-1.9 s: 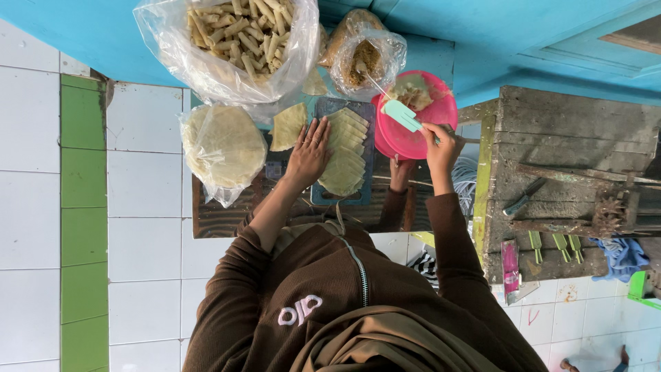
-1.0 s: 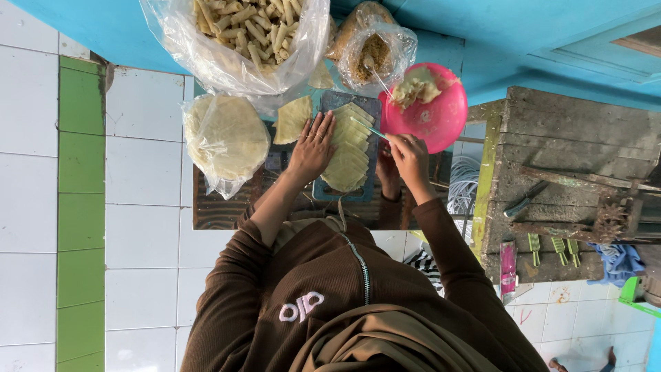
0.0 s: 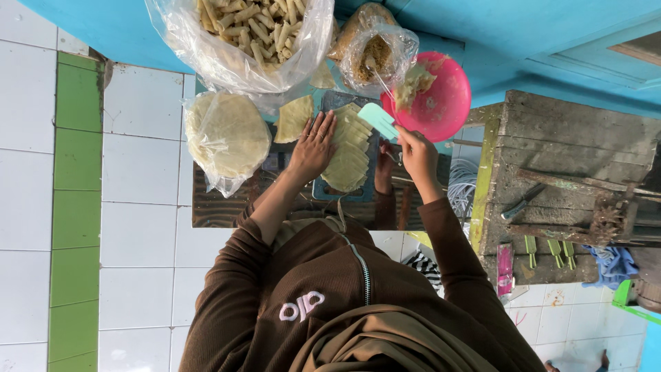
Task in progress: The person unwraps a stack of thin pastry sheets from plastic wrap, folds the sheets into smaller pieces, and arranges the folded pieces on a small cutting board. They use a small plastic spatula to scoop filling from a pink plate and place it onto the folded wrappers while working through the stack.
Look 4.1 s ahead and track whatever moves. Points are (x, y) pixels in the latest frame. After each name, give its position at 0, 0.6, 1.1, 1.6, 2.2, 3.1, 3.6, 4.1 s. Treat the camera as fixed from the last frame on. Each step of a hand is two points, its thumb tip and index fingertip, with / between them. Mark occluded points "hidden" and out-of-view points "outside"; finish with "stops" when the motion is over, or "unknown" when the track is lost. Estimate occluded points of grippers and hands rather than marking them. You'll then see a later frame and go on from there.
mint green plastic spatula: (387, 128) (380, 117) (372, 121) (397, 134) (418, 128) (413, 119) (400, 128) (369, 128)
right hand: (400, 138)/(396, 125) (391, 124)/(389, 115) (384, 127)/(380, 116) (411, 135)/(408, 130) (429, 140)/(429, 129) (426, 133)/(422, 119) (411, 138)/(413, 129) (387, 141)/(375, 124)

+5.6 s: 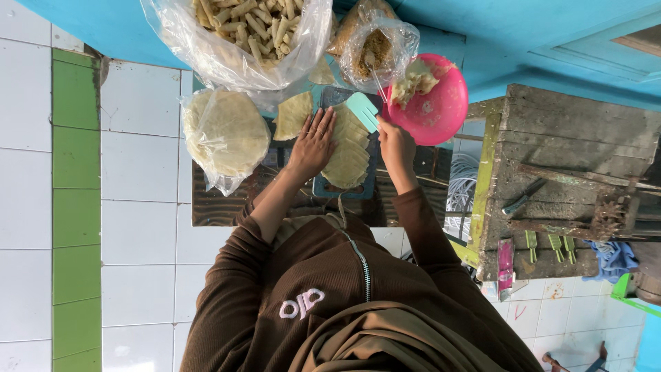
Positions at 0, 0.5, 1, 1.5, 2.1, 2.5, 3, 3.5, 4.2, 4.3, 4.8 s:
mint green plastic spatula: (370, 119) (378, 125) (370, 132) (380, 139) (371, 155) (374, 172) (403, 168) (435, 118) stops
small metal spoon: (376, 76) (376, 76) (376, 76) (376, 76) (376, 76) (376, 76) (376, 76) (376, 76) (387, 70) (385, 70) (383, 60)
left hand: (336, 142)/(333, 114) (336, 143)/(333, 114) (336, 143)/(333, 114) (335, 143)/(333, 114) (335, 143)/(333, 114) (336, 142)/(333, 113) (341, 175)/(340, 145) (339, 177)/(330, 170) (340, 180)/(338, 176) (339, 181)/(338, 175) (339, 177)/(339, 168)
right hand: (380, 128)/(379, 117) (389, 135)/(386, 123) (384, 141)/(380, 128) (389, 147)/(387, 135) (384, 160)/(383, 152) (386, 176)/(383, 168) (413, 175)/(412, 166) (408, 119)/(421, 102) (400, 80)/(399, 74) (398, 77)/(396, 71) (395, 61)/(396, 55)

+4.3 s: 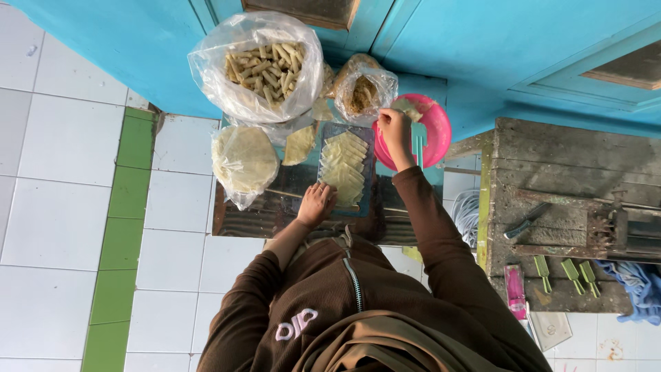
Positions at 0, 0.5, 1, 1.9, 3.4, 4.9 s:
small metal spoon: (372, 106) (369, 99) (372, 103) (359, 201) (356, 182) hidden
right hand: (378, 110)/(377, 105) (375, 98)/(376, 94) (378, 102)/(377, 98) (370, 206)/(368, 201) (361, 168)/(366, 164) (342, 195)/(346, 193)

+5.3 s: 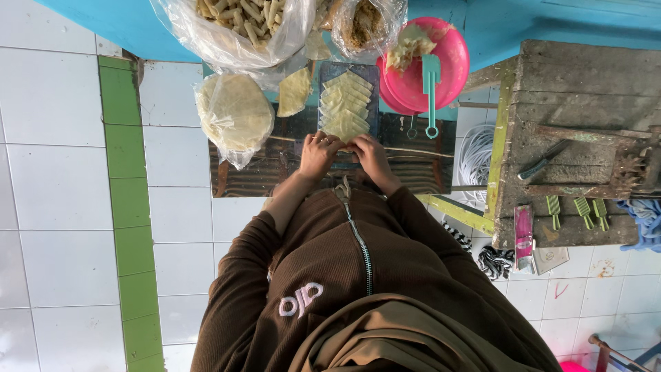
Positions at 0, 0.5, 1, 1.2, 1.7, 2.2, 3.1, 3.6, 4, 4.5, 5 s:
thin pastry wrapper piece: (346, 137) (345, 136) (345, 136) (347, 134) (345, 138) (346, 134) (346, 130) (338, 138) (357, 140) (268, 40) hidden
left hand: (340, 152)/(342, 146) (341, 149)/(342, 142) (345, 144)/(337, 139) (343, 143)/(342, 139) (341, 147)/(343, 141) (343, 140)/(333, 129) (342, 134)/(333, 130) (341, 142)/(334, 130) (355, 144)/(358, 139) (278, 46)/(267, 48) (296, 106)/(283, 95)
right hand: (351, 147)/(351, 142) (350, 146)/(350, 142) (348, 143)/(354, 138) (350, 145)/(352, 141) (349, 149)/(352, 142) (352, 140)/(357, 136) (353, 138)/(354, 132) (370, 145)/(371, 139) (369, 145)/(365, 141) (375, 71)/(383, 66) (385, 32)/(386, 32)

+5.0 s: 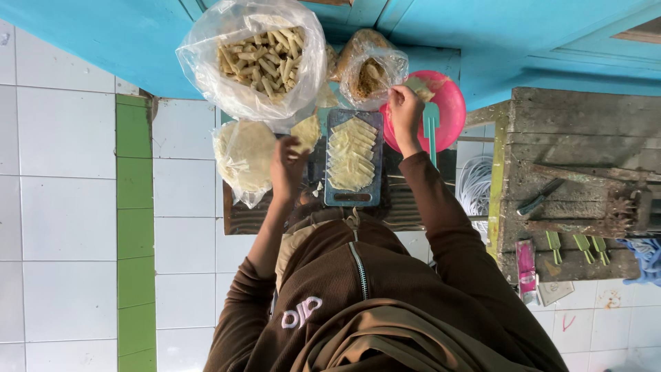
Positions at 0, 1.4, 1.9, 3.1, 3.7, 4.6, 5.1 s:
small metal spoon: (382, 85) (378, 98) (373, 166) (364, 189) (384, 94) hidden hidden
left hand: (307, 152)/(296, 142) (341, 183)/(332, 171) (343, 195)/(335, 171) (346, 190)/(334, 171) (342, 190)/(336, 171) (342, 190)/(337, 180) (345, 193)/(346, 186)
right hand: (389, 87)/(390, 86) (384, 101)/(383, 102) (388, 174)/(385, 174) (380, 192)/(377, 189) (393, 104)/(390, 104) (365, 182)/(372, 182) (360, 182)/(363, 177)

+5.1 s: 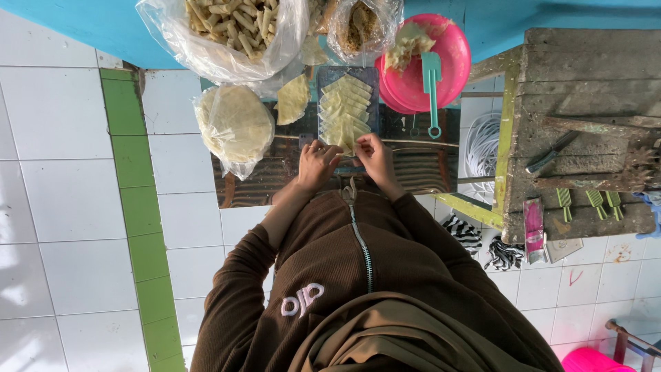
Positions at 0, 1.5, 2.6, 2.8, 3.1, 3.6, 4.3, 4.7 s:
thin pastry wrapper piece: (346, 142) (345, 139) (345, 135) (347, 132) (346, 132) (346, 135) (345, 127) hidden
left hand: (340, 159)/(341, 152) (338, 149)/(339, 143) (341, 138)/(337, 135) (342, 132)/(335, 129) (341, 136)/(339, 133) (338, 141)/(333, 130) (344, 130)/(342, 121) (228, 18)/outside
right hand: (356, 147)/(359, 141) (349, 152)/(351, 144) (352, 139)/(354, 135) (354, 137)/(357, 134) (353, 139)/(353, 134) (365, 139)/(362, 134) (366, 126)/(360, 128) (359, 53)/(370, 44)

